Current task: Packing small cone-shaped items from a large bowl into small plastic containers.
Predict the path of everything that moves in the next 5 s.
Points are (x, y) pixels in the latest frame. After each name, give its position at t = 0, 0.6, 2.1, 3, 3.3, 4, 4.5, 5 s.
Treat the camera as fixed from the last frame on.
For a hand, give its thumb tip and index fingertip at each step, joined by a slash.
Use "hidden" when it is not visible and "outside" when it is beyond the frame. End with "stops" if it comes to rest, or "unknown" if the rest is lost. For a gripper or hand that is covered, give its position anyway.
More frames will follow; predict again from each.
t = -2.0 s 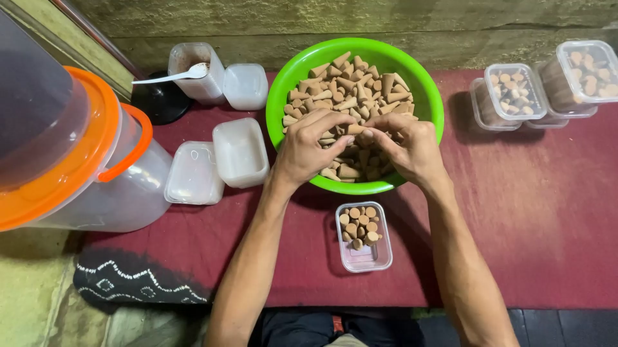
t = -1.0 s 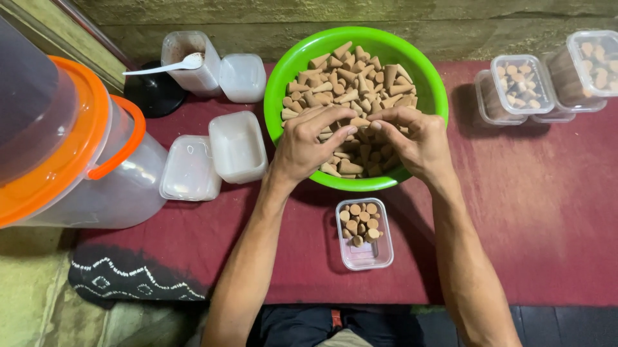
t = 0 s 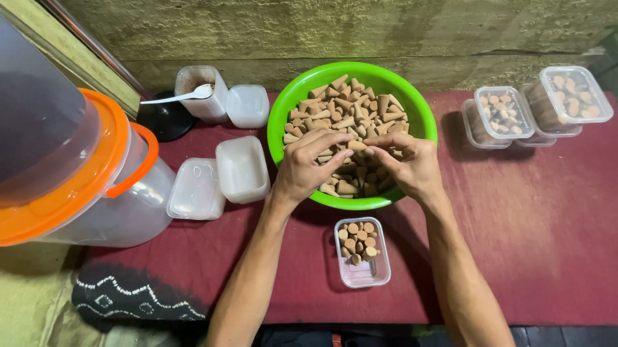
tan cone: (356, 146) (358, 226) (348, 257) hidden hidden hidden (348, 252) (348, 253)
left hand: (350, 148)/(354, 138) (356, 237)/(358, 221) (348, 266)/(347, 259) (350, 262)/(349, 259) (349, 262)/(350, 259) (349, 259)/(350, 254) stops
right hand: (374, 149)/(369, 142) (371, 234)/(368, 224) (371, 268)/(365, 260) (365, 265)/(360, 260) (364, 265)/(361, 260) (361, 264)/(362, 257) stops

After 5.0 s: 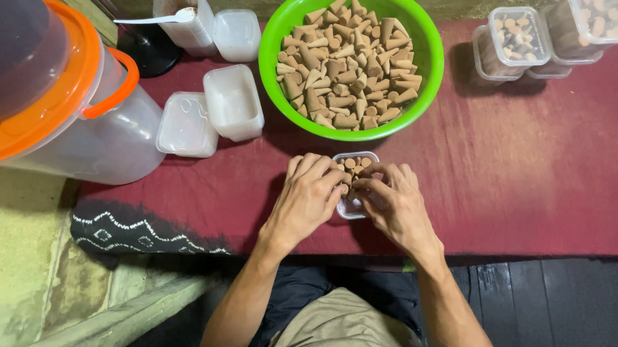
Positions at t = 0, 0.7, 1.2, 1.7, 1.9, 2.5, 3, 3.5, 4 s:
left hand: (343, 189)/(344, 184) (337, 66)/(340, 60) (345, 54)/(347, 50) (334, 56)/(346, 41) (329, 62)/(343, 52) (343, 58)/(355, 53) (326, 45)/(330, 40) (321, 58)/(328, 60) (323, 59)/(317, 58)
right hand: (359, 196)/(356, 188) (378, 90)/(377, 80) (365, 62)/(363, 53) (361, 74)/(361, 63) (361, 71)/(359, 60) (358, 67)/(360, 58) stops

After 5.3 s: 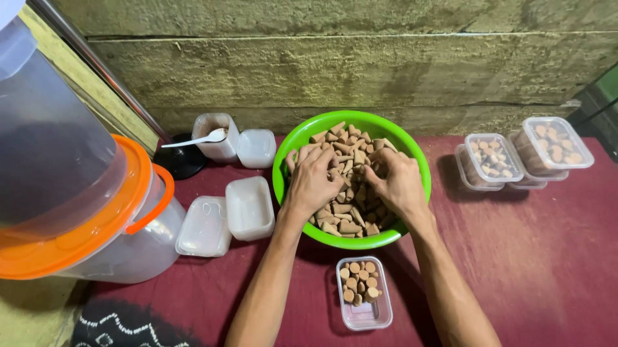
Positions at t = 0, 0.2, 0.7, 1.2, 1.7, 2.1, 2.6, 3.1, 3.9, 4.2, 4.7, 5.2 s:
slim tan cone: hidden hidden (327, 165) (343, 157) (345, 161) (349, 164) (352, 167) (352, 167) (350, 166) (348, 167) (348, 164) (347, 162)
left hand: (335, 179)/(334, 168) (336, 170)/(330, 159) (340, 162)/(339, 153) (340, 160)/(344, 150) (344, 164)/(347, 155) (346, 169)/(349, 160) (349, 171)/(352, 164) (350, 172)/(353, 163) (346, 172)/(350, 162) (346, 173)/(349, 163) (347, 170)/(350, 160) (345, 168)/(347, 157)
right hand: (364, 170)/(370, 162) (361, 169)/(365, 159) (361, 167)/(364, 158) (362, 167)/(363, 154) (361, 169)/(363, 158) (358, 169)/(358, 157) (362, 169)/(361, 156) (361, 172)/(361, 160) (361, 166)/(359, 153) (364, 163)/(359, 149) (361, 166)/(355, 157) (362, 164)/(355, 158)

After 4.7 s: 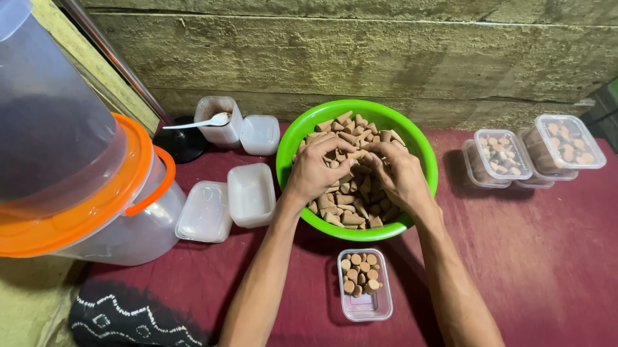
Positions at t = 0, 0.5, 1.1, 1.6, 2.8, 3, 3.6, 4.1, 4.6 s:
slim tan cone: (356, 154) (355, 152) (355, 155) (356, 154) (355, 153) (356, 151) (358, 159) (358, 175) (338, 294)
tan cone: hidden hidden hidden hidden hidden hidden (376, 151) (383, 165) (414, 285)
left hand: (355, 161)/(358, 150) (353, 158)/(356, 147) (354, 163)/(358, 151) (352, 159)/(357, 148) (353, 159)/(353, 146) (350, 158)/(350, 146) (355, 163)/(358, 150) (361, 180)/(356, 172) (337, 298)/(340, 284)
right hand: (369, 157)/(363, 148) (370, 155)/(363, 148) (369, 155)/(362, 150) (370, 155)/(362, 150) (367, 162)/(367, 148) (366, 160)/(367, 145) (371, 155)/(374, 142) (382, 168)/(384, 155) (408, 291)/(409, 273)

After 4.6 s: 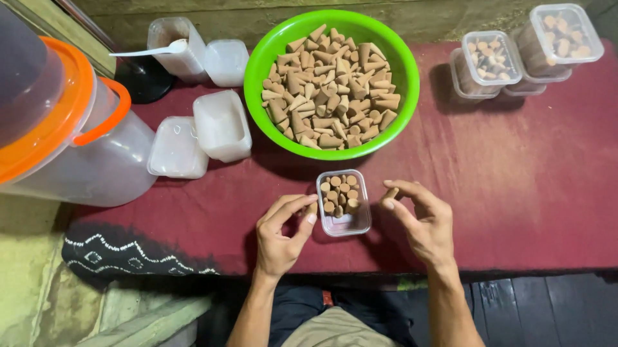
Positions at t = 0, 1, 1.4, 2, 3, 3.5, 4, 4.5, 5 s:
slim tan cone: (313, 207) (330, 169) hidden hidden hidden hidden hidden hidden hidden
tan cone: (390, 195) (372, 185) (378, 193) (367, 205) hidden hidden hidden (359, 209) hidden
left hand: (312, 212)/(315, 198) (334, 175)/(331, 161) (327, 135)/(328, 130) (313, 223)/(316, 221) (349, 229)/(344, 216) (355, 234)/(344, 216) (356, 237)/(346, 218) (358, 233)/(349, 214) (360, 232)/(351, 213)
right hand: (384, 201)/(385, 184) (371, 191)/(376, 173) (375, 198)/(391, 177) (370, 206)/(376, 189) (360, 214)/(355, 209) (358, 214)/(358, 210) (357, 215)/(360, 210) (368, 214)/(370, 212) (367, 218)/(366, 210)

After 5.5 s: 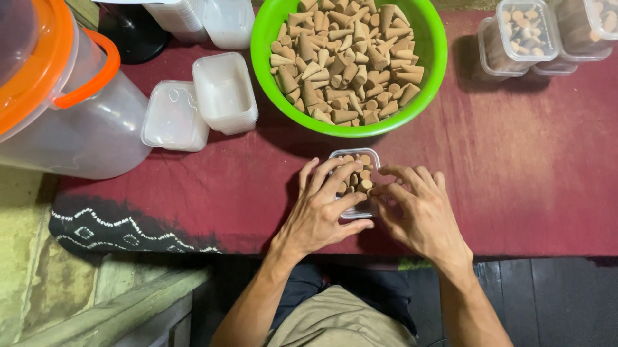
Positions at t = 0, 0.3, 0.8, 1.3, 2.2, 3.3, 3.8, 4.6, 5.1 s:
left hand: (372, 221)/(364, 198) (370, 222)/(363, 197) (376, 223)/(362, 189) (351, 68)/(354, 60) (339, 66)/(342, 62) (349, 52)/(344, 26) (339, 47)/(336, 28) (346, 42)/(343, 21) (350, 48)/(347, 27)
right hand: (377, 202)/(379, 196) (378, 201)/(379, 197) (388, 189)/(385, 178) (415, 80)/(414, 70) (394, 59)/(390, 53) (362, 42)/(358, 27) (347, 50)/(345, 32) (366, 39)/(359, 30) (362, 52)/(361, 41)

